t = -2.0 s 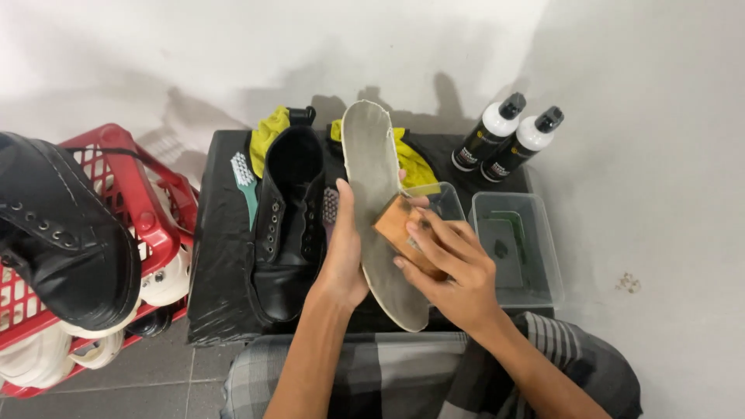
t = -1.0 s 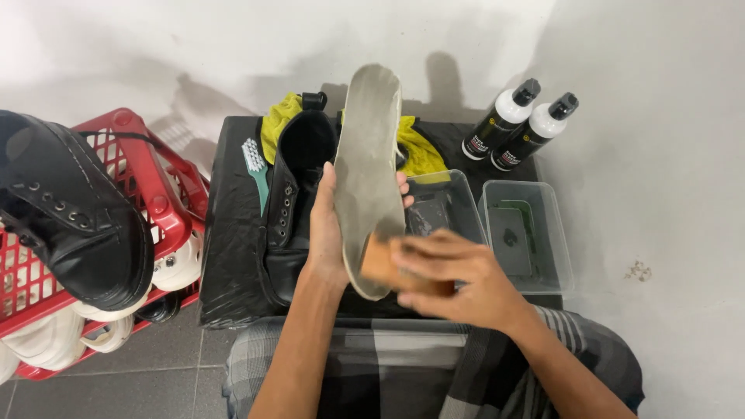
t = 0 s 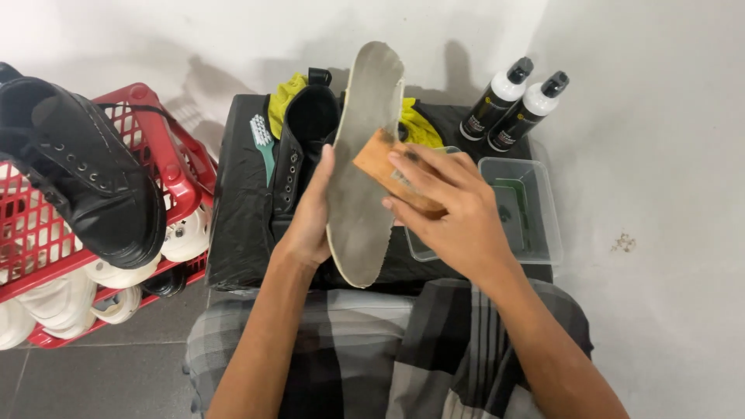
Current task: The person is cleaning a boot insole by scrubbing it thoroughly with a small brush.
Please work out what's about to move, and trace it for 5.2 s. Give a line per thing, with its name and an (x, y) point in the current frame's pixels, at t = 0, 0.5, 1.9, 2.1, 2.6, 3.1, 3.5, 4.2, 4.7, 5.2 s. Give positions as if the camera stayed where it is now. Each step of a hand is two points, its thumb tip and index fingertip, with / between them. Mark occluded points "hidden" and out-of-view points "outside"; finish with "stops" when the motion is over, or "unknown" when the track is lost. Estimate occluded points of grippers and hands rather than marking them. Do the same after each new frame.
grey boot insole: (362, 166) (365, 170) (387, 151) (385, 159) (383, 167) (398, 165) (403, 174) (411, 166) (416, 159) (402, 166)
wooden scrub brush: (398, 173) (396, 173) (407, 165) (412, 169) (417, 150) (417, 167) (436, 147) (436, 155) (429, 157) (433, 150)
left hand: (332, 128)/(390, 143) (336, 137)/(391, 147) (359, 117)/(412, 143) (359, 120)/(411, 154) (354, 142)/(402, 175) (374, 151)/(410, 176) (388, 158)/(418, 168) (393, 151)/(424, 166) (405, 139)/(416, 138) (380, 153)/(414, 170)
right hand: (388, 198)/(386, 157) (385, 191)/(387, 157) (392, 180)/(401, 146) (404, 182)/(412, 152) (409, 163)/(417, 133) (408, 182)/(414, 151) (427, 155)/(437, 128) (427, 169)/(437, 137) (417, 173)/(432, 140) (423, 166)/(436, 132)

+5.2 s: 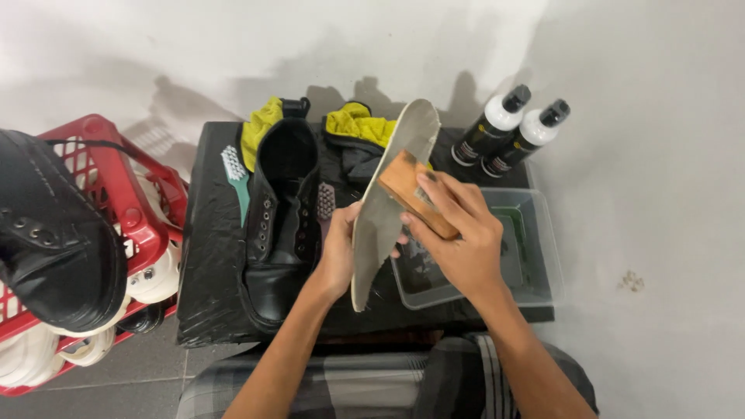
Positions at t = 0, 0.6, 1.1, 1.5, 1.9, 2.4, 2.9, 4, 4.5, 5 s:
grey boot insole: (387, 204) (375, 208) (386, 205) (381, 210) (381, 215) (362, 219) (392, 232) (390, 227) (373, 233) (399, 240)
wooden scrub brush: (419, 194) (417, 192) (448, 172) (443, 179) (472, 165) (404, 206) (457, 167) (421, 205) (434, 183) (460, 175)
left hand: (361, 192)/(401, 206) (365, 202)/(400, 198) (363, 201)/(404, 204) (362, 209)/(407, 201) (359, 214)/(407, 214) (346, 200)/(384, 202) (376, 221)/(420, 216) (413, 232)/(429, 227) (360, 202)/(411, 209) (395, 208)/(443, 217)
right hand: (409, 209)/(421, 176) (403, 211)/(424, 177) (435, 186)/(459, 148) (425, 196)/(448, 158) (455, 176)/(481, 139) (389, 218)/(398, 188) (445, 176)/(458, 146) (413, 219)/(427, 181) (421, 196)/(436, 158) (446, 184)/(463, 152)

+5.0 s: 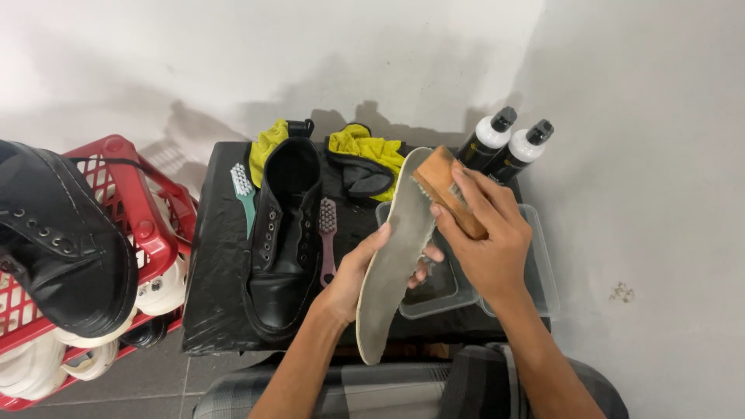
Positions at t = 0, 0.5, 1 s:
grey boot insole: (396, 253) (365, 266) (366, 272)
wooden scrub brush: (451, 192) (410, 190) (412, 195)
left hand: (391, 222)/(437, 231) (358, 230)/(383, 210) (362, 237)/(391, 220)
right hand: (439, 201)/(453, 170) (400, 201)/(419, 162) (393, 203)/(412, 161)

